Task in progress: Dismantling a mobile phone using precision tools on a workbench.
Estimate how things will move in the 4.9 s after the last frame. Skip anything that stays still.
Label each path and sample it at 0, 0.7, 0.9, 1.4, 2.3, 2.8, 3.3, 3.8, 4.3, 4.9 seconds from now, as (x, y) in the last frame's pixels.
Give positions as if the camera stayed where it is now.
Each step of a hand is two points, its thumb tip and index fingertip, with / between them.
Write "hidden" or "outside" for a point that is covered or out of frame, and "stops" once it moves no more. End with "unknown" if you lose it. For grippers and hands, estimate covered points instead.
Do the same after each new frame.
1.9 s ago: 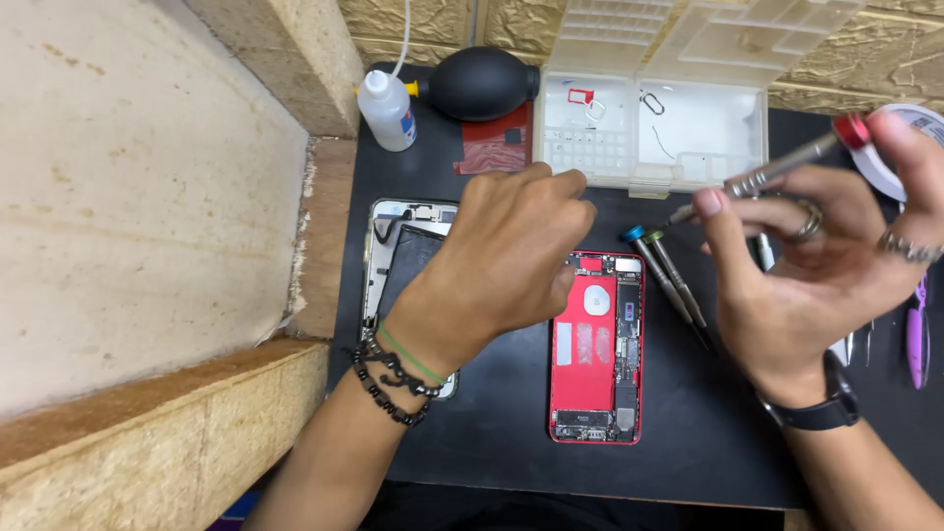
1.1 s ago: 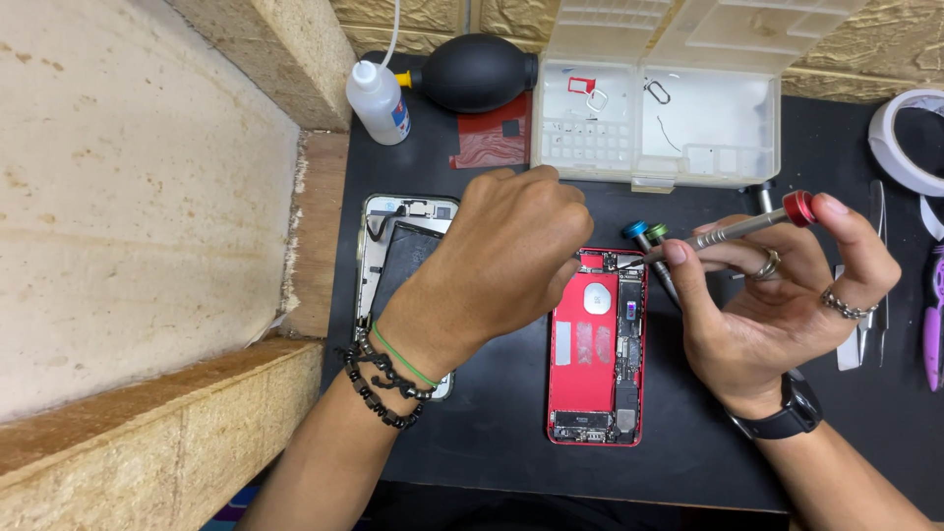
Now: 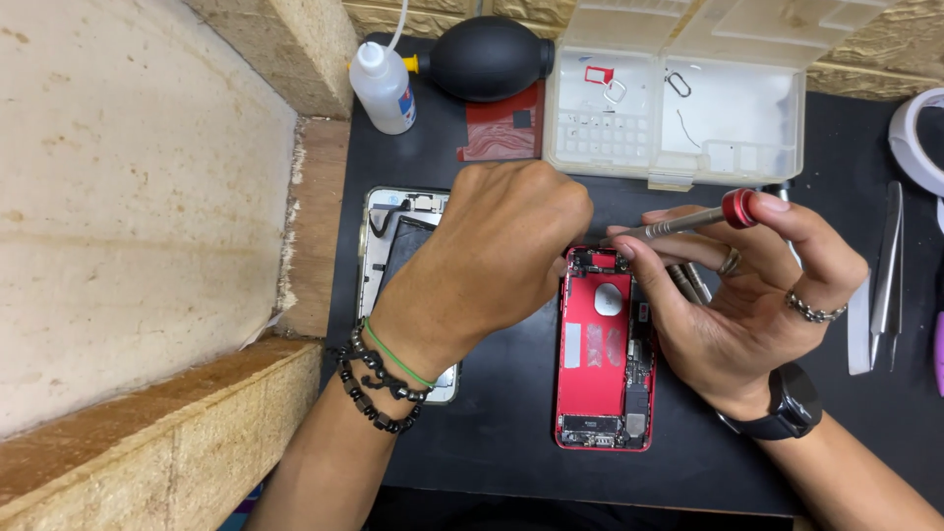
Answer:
silver precision screwdriver with red cap: (679, 224) (669, 231) (673, 227) (746, 210) (730, 215) (693, 234) (714, 235) (676, 226) (668, 226) (643, 234)
left hand: (562, 236)/(546, 240) (540, 245)/(543, 240) (536, 244)/(540, 244) (561, 253)/(558, 254) (569, 264)/(557, 249) (566, 265)/(552, 253) (581, 262)/(558, 260) (542, 263)/(546, 250) (542, 260)/(544, 246) (546, 254)/(544, 245)
right hand: (624, 236)/(761, 210) (618, 239)/(748, 220) (618, 231)/(750, 218) (687, 207)/(870, 180) (664, 221)/(835, 196) (634, 233)/(767, 222) (661, 226)/(805, 214) (618, 234)/(752, 215) (618, 233)/(743, 214) (612, 248)/(715, 226)

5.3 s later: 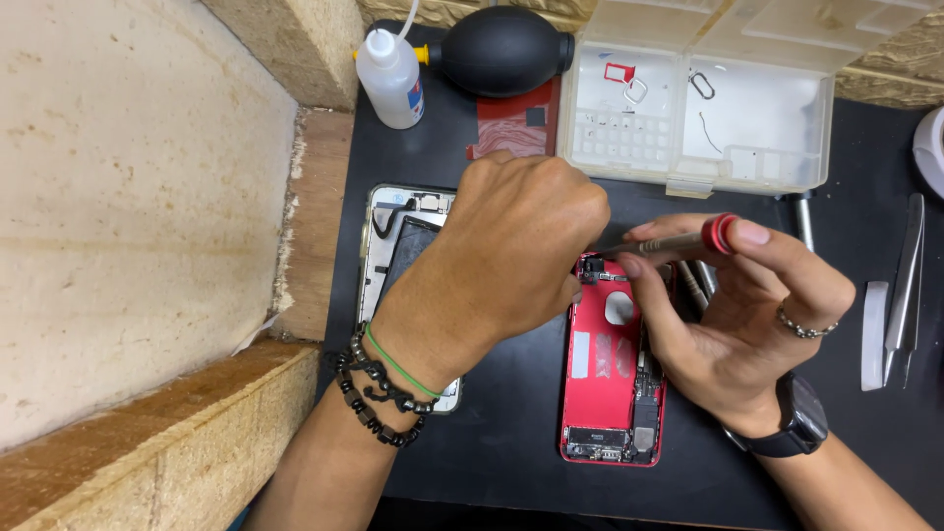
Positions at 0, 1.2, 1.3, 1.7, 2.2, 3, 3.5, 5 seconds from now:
silver precision screwdriver with red cap: (668, 243) (666, 248) (672, 238) (667, 241) (675, 238) (671, 237) (681, 219) (673, 246)
right hand: (629, 254)/(751, 236) (605, 267)/(741, 249) (624, 250)/(748, 233) (633, 253)/(738, 238) (627, 250)/(752, 236) (628, 255)/(748, 236) (632, 240)/(774, 192) (643, 259)/(746, 250)

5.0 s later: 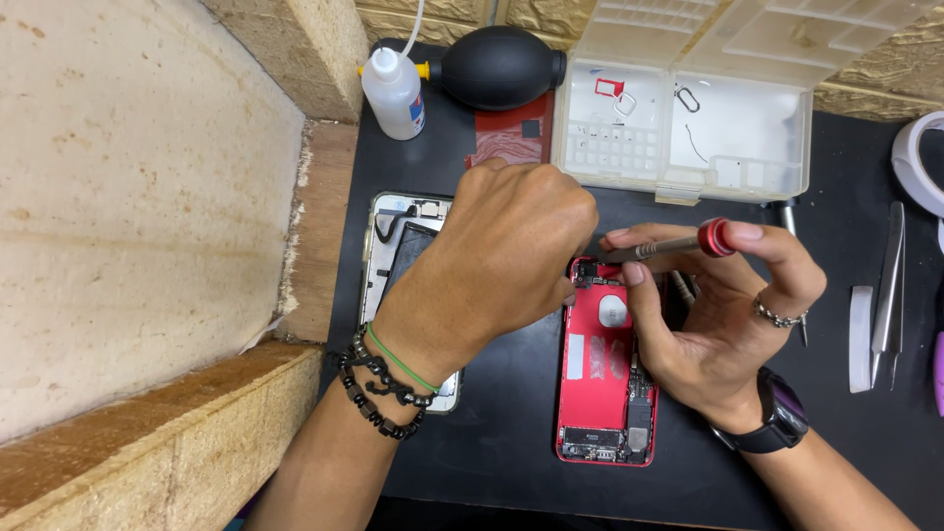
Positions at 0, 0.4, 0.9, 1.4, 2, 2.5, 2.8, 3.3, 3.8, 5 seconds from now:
silver precision screwdriver with red cap: (662, 248) (662, 244) (666, 239) (668, 238) (651, 253) (650, 252) (664, 231) (665, 234) (644, 259) (734, 248)
left hand: (552, 258)/(546, 249) (552, 260)/(545, 252) (554, 261)/(547, 247) (557, 265)/(550, 245) (551, 264)/(548, 248) (558, 267)/(552, 241) (551, 257)/(552, 244) (553, 260)/(549, 247) (555, 267)/(550, 245) (557, 447)/(590, 417)
right hand: (635, 261)/(729, 249) (623, 256)/(735, 240) (630, 256)/(740, 233) (628, 253)/(742, 227) (632, 264)/(717, 253) (599, 269)/(714, 253) (617, 249)/(740, 212) (619, 252)/(739, 217) (603, 274)/(711, 266) (673, 258)/(840, 217)

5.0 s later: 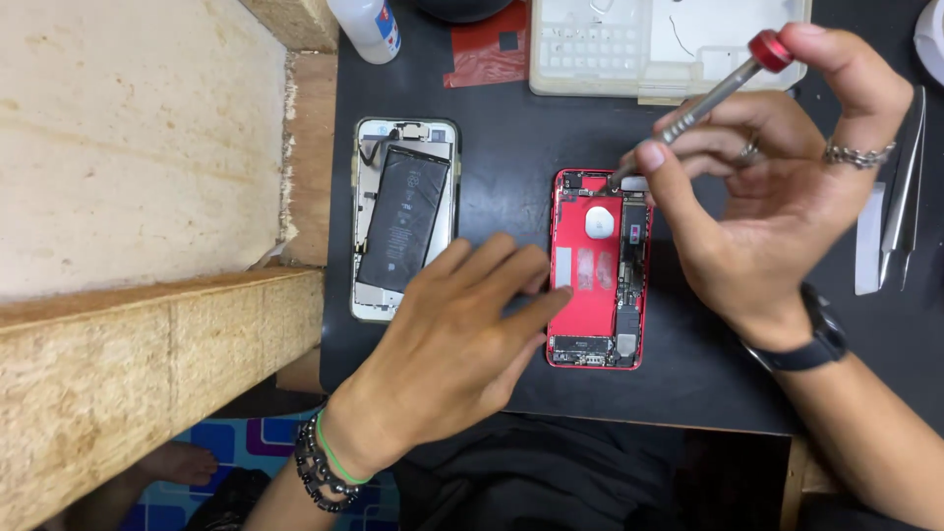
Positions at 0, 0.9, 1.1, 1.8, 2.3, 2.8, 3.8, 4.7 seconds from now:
silver precision screwdriver with red cap: (701, 109) (641, 294) (637, 291) (669, 275) (851, 64) outside outside outside
left hand: (537, 330)/(564, 295) (512, 320)/(532, 309) (516, 321)/(531, 312) (519, 318)/(529, 312) (525, 326)/(539, 321) (677, 181)/(668, 171) (589, 29)/(629, 3) (579, 32)/(590, 26)
right hand: (646, 136)/(798, 51) (618, 305)/(721, 270) (612, 304)/(716, 266) (647, 286)/(761, 246) (814, 65)/outside outside outside outside

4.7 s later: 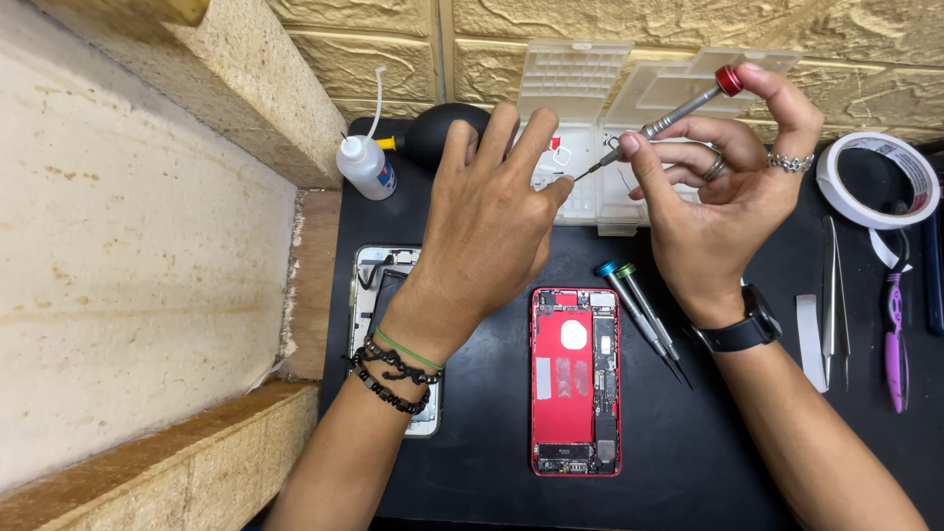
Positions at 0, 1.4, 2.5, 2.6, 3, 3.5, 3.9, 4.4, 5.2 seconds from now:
silver precision screwdriver with red cap: (658, 125) (747, 106) (720, 313) (717, 312) (710, 310) (702, 310) (698, 310) (699, 311) (684, 309)
left hand: (538, 196)/(546, 191) (530, 190)/(528, 205) (531, 324)/(531, 351) (525, 322)/(531, 360) (522, 309)/(536, 341) (548, 314)/(543, 331) (546, 315)/(543, 324) (519, 305)/(524, 355) (528, 303)/(532, 337)
right hand: (625, 131)/(745, 86) (708, 100)/(767, 118) (678, 308)/(814, 309) (674, 309)/(809, 309) (670, 306)/(795, 305) (666, 306)/(789, 303) (664, 308)/(782, 305) (663, 309)/(784, 305) (642, 307)/(761, 303)

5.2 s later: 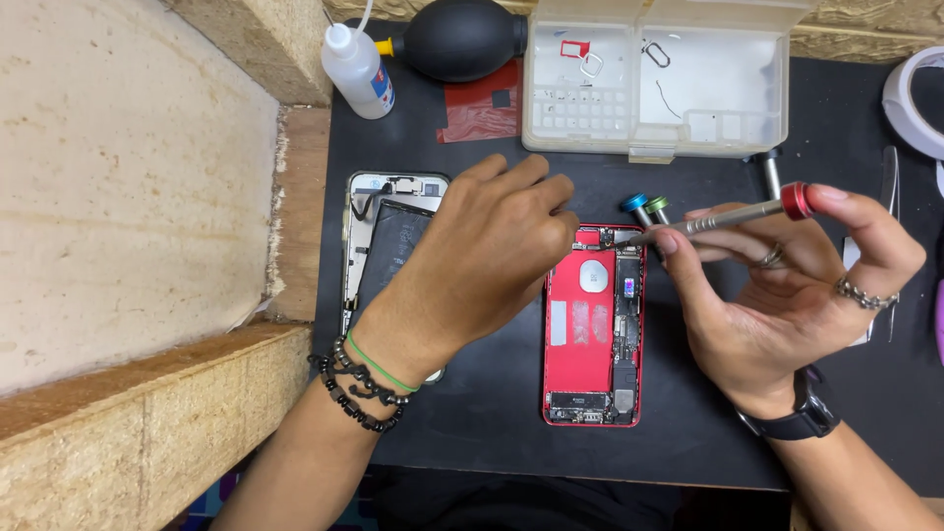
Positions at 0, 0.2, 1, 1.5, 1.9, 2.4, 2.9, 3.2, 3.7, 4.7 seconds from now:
silver precision screwdriver with red cap: (711, 221) (701, 213) (687, 193) (684, 190) (681, 190) (680, 183) (681, 182) (681, 182) (675, 177) (669, 176)
right hand: (660, 225)/(812, 206) (655, 216)/(798, 200) (646, 200)/(777, 172) (645, 201)/(769, 165) (644, 200)/(767, 164) (645, 196)/(759, 153) (648, 195)/(760, 149) (647, 196)/(761, 150) (643, 196)/(751, 139) (644, 192)/(745, 135)

